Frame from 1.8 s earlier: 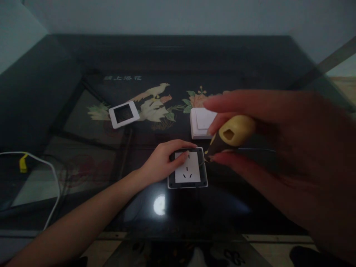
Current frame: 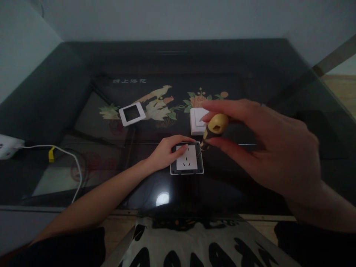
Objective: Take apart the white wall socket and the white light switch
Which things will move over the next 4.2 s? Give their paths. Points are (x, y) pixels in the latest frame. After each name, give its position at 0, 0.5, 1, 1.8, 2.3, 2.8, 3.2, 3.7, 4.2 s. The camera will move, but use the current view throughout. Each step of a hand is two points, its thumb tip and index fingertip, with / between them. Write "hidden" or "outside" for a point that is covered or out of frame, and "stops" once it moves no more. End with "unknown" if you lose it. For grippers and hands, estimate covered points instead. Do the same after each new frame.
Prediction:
yellow and black screwdriver: (211, 131) (209, 136) (211, 135) (211, 129) (214, 120) (215, 116) (216, 117) (215, 128) (218, 124)
white socket module with dark rim: (186, 158) (186, 158) (186, 158) (186, 158) (190, 151) (190, 148) stops
white socket back box: (187, 159) (187, 159) (187, 159) (187, 159) (191, 153) (191, 149) stops
left hand: (188, 146)/(195, 142) (188, 146)/(195, 142) (188, 146)/(195, 143) (193, 184)/(200, 144) (195, 169)/(198, 144) (192, 155)/(194, 138) (179, 137)/(186, 135) stops
right hand: (215, 132)/(197, 111) (215, 139)/(192, 120) (213, 140)/(200, 117) (212, 134)/(200, 112) (213, 123)/(202, 103) (216, 122)/(201, 96) (219, 122)/(201, 101) (212, 134)/(205, 119) (212, 129)/(205, 114)

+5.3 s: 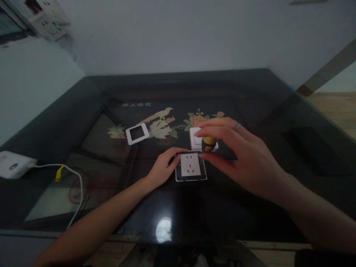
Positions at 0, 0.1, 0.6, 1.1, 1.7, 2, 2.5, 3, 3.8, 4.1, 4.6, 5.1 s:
yellow and black screwdriver: (207, 145) (210, 146) (207, 143) (206, 140) (216, 135) (202, 142) (193, 142) (171, 132) (175, 136) (176, 137) (176, 136) (175, 139)
left hand: (180, 155)/(187, 152) (180, 155)/(187, 152) (180, 155)/(188, 152) (180, 155)/(187, 152) (180, 154)/(188, 153) (175, 147)/(183, 143) (203, 139)/(198, 126) (179, 131)/(178, 119) (181, 138)/(182, 127) (182, 138)/(184, 128) (180, 138)/(183, 127) (176, 142)/(188, 129)
right hand: (206, 149)/(196, 136) (205, 147)/(199, 138) (210, 146)/(193, 132) (206, 147)/(194, 123) (216, 139)/(208, 114) (200, 151)/(201, 115) (204, 150)/(210, 119) (196, 184)/(190, 159) (197, 180)/(189, 161) stops

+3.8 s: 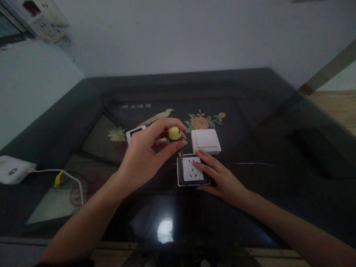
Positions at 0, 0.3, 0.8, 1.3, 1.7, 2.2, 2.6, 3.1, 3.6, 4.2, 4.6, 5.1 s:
yellow and black screwdriver: (177, 142) (178, 143) (178, 142) (178, 145) (179, 149) (180, 145) (175, 142) (180, 145) (181, 147) (177, 145) stops
left hand: (183, 143)/(184, 132) (184, 143)/(186, 133) (183, 143)/(186, 132) (178, 147)/(191, 135) (176, 151)/(197, 132) (179, 148)/(197, 126) (178, 143)/(192, 126) (176, 148)/(197, 128) (178, 152)/(196, 125) (180, 148)/(190, 131) (178, 146)/(188, 130) (182, 149)/(186, 139)

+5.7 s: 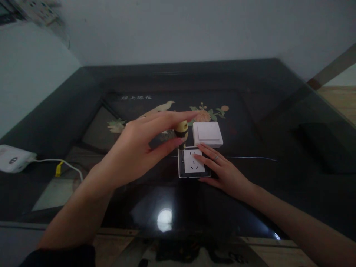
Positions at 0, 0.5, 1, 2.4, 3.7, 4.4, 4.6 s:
yellow and black screwdriver: (182, 135) (181, 136) (182, 140) (176, 140) (182, 143) stops
left hand: (180, 138)/(198, 119) (180, 137)/(197, 118) (180, 142)/(198, 125) (177, 142)/(189, 131) (178, 148)/(203, 124) (187, 149)/(197, 136) (179, 147)/(203, 122)

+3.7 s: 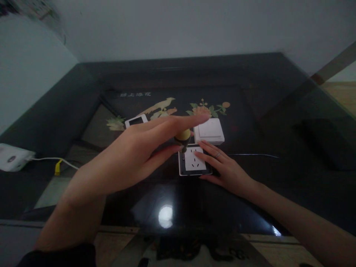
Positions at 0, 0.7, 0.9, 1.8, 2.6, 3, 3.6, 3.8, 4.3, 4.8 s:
yellow and black screwdriver: (183, 139) (181, 139) (182, 139) (181, 139) (176, 141) (148, 110) (154, 131) (156, 134) (160, 137) (161, 137)
left hand: (179, 145)/(206, 119) (189, 146)/(199, 132) (180, 144)/(206, 117) (181, 146)/(206, 122) (185, 149)/(195, 132) (153, 118)/(149, 102) (156, 131)/(158, 128) (158, 136)/(160, 132) (159, 139)/(163, 132) (161, 140)/(165, 132)

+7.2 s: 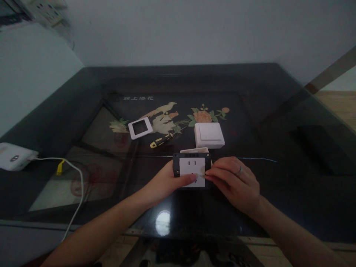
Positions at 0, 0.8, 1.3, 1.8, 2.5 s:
white socket module with dark rim: (192, 171) (191, 167) (199, 179) (209, 169) (211, 174)
left hand: (199, 177)/(198, 163) (196, 173)/(190, 160) (203, 184)/(198, 157) (193, 174)/(192, 149) (192, 173)/(197, 167)
right hand: (207, 172)/(206, 174) (216, 153)/(212, 149) (204, 190)/(193, 181) (209, 172)/(202, 168) (209, 183)/(199, 171)

